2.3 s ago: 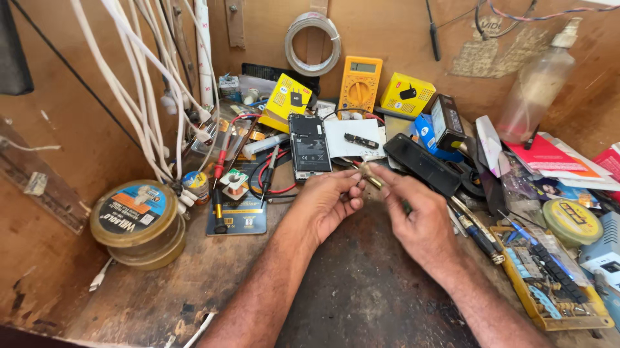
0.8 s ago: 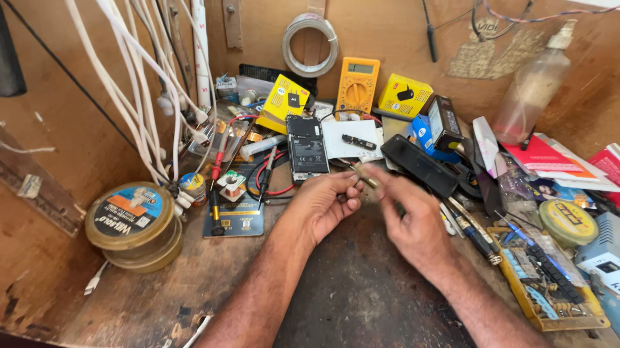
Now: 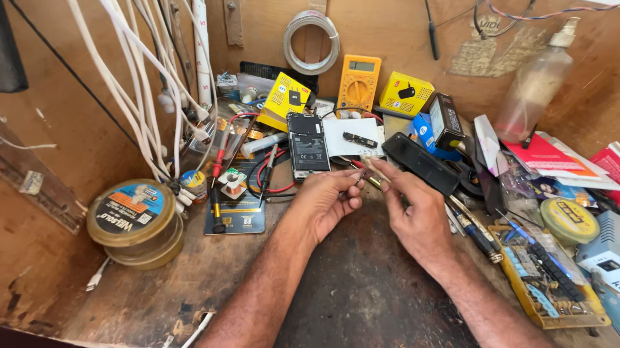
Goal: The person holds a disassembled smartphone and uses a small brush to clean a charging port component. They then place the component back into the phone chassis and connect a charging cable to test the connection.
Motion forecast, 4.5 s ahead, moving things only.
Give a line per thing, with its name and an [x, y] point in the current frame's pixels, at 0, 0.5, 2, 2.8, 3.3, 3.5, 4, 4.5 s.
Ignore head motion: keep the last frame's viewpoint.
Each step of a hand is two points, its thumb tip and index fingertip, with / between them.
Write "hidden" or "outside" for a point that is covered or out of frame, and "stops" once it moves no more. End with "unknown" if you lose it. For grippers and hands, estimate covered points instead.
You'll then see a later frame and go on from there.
small cleaning brush: [383, 178] [379, 179] [402, 178] [385, 178] [390, 189] stops
small charging port board: [362, 174] [360, 174] [350, 200] stops
white paper sheet: [351, 136] [351, 136] [351, 136] [351, 136] [351, 136] [351, 136] [349, 130] [329, 124]
left hand: [353, 177]/[361, 173] [353, 176]/[361, 174] [282, 156]/[283, 125] [293, 160]/[284, 134] [309, 159]/[280, 134] [302, 157]/[286, 138] [311, 151]/[300, 132] [295, 152]/[281, 137]
right hand: [384, 186]/[376, 159] [383, 190]/[374, 163] [392, 180]/[397, 162] [396, 194]/[391, 174] [386, 196]/[389, 181] [385, 195]/[388, 180] [385, 195]/[390, 182] [387, 193]/[394, 181]

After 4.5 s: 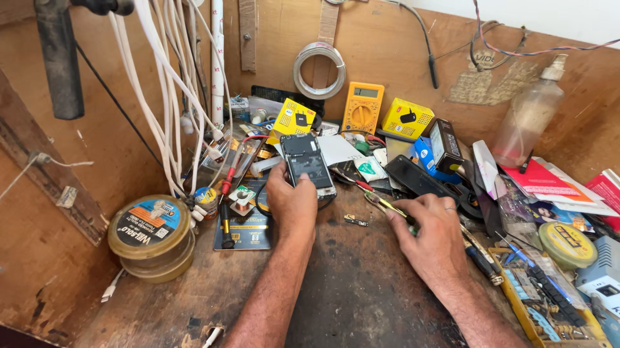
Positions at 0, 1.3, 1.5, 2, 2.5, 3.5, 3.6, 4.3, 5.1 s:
small cleaning brush: [395, 212] [408, 231] stops
small charging port board: [356, 220] [356, 220] [356, 220] [356, 220] [356, 220] [377, 207] [380, 206] [407, 179] [378, 193]
disassembled smartphone: [307, 165] [316, 155] [329, 153] [368, 171] [367, 180] [350, 163] [353, 165] [371, 211] [356, 236]
white paper sheet: [336, 150] [347, 153] [324, 159] [329, 162] stops
left hand: [303, 176]/[291, 161] [309, 157]/[268, 140] [320, 162]/[277, 137] [356, 183]/[336, 149] [353, 172]/[343, 162] [334, 163]/[339, 159] [339, 163]/[344, 161] [368, 217]/[361, 201] [366, 218]/[368, 205]
right hand: [391, 217]/[398, 206] [392, 201]/[404, 202] [388, 192]/[395, 194] [391, 187]/[380, 185] [397, 186]/[394, 183] [370, 214]/[370, 211] [390, 197]/[387, 197] [418, 181]/[411, 178] [387, 201]/[384, 194]

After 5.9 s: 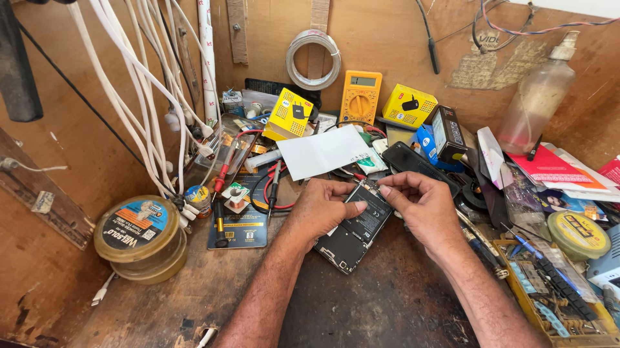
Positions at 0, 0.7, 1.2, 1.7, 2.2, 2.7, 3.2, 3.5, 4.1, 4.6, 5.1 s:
small charging port board: [374, 186] [373, 188] [372, 189] [373, 187] [391, 173] [382, 177] [368, 189] [314, 222] hidden hidden hidden
disassembled smartphone: [355, 227] [355, 229] [355, 230] [356, 231] [344, 218] [315, 157] [310, 161] [305, 164] stops
white charging cable: [206, 338] [206, 338] [206, 338] [206, 338] [206, 338] [206, 338] [206, 338] [211, 333] [219, 324] [259, 281] [347, 299]
left hand: [365, 209]/[366, 192] [363, 210]/[364, 194] [365, 210]/[367, 197] [365, 211]/[367, 196] [352, 198]/[350, 184] [320, 147]/[308, 133] [344, 162]/[337, 165] [311, 189]/[328, 214] outside [246, 329]/[232, 342] [344, 182]/[354, 187]
right hand: [382, 191]/[379, 185] [379, 195]/[382, 190] [377, 194]/[382, 190] [378, 195]/[376, 182] [389, 176]/[392, 174] [379, 185]/[379, 165] [372, 187]/[372, 180] [321, 216]/[324, 195] [275, 280]/[274, 272] [285, 286]/[244, 297] [409, 162]/[392, 175]

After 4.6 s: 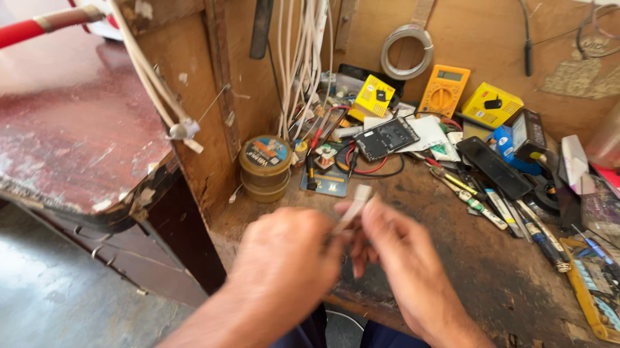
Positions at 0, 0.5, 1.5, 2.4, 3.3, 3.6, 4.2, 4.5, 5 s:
white charging cable: [351, 213] [405, 261] [421, 268] [419, 264] [415, 268] [414, 268] stops
left hand: [341, 240]/[326, 249] [425, 159]/[430, 167] [419, 175]/[422, 176] stops
right hand: [378, 214]/[340, 220] [491, 152]/[469, 162] [435, 186]/[431, 186] [443, 179]/[434, 188] [433, 184]/[427, 189] [433, 184]/[427, 189] [431, 185]/[425, 188] [430, 186]/[425, 190] [427, 189]/[422, 193]

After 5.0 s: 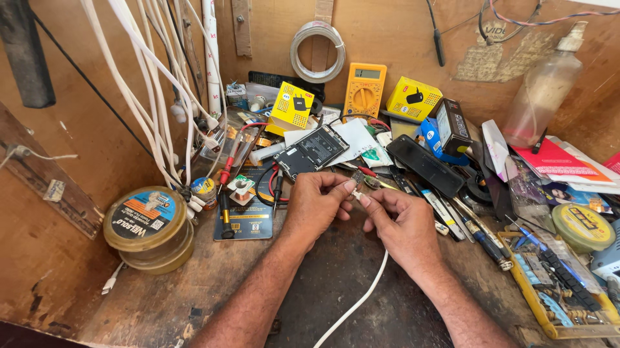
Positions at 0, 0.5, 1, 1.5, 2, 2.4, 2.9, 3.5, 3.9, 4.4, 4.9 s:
small charging port board: [356, 180] [357, 187] [356, 191] [356, 195] [355, 188] [350, 198] stops
disassembled smartphone: [312, 152] [312, 152] [312, 152] [312, 152] [312, 152] [312, 152] [312, 152] [331, 141] [369, 119] [433, 158] [416, 170]
left hand: [354, 183]/[355, 186] [352, 182]/[355, 187] [352, 184]/[355, 188] [356, 187]/[356, 192] [356, 186]/[356, 192] [299, 157]/[296, 158] [281, 177]/[267, 152] [318, 162]/[309, 138] [357, 151]/[341, 114] [421, 181]/[409, 142] [294, 164]/[289, 153]
right hand: [364, 200]/[361, 204] [367, 201]/[365, 198] [364, 203]/[366, 197] [364, 206]/[365, 199] [365, 202]/[368, 196] [358, 205]/[364, 202] [356, 212]/[362, 206] [357, 212]/[365, 210] [360, 213]/[366, 210] [362, 215]/[369, 205] [355, 209]/[364, 206]

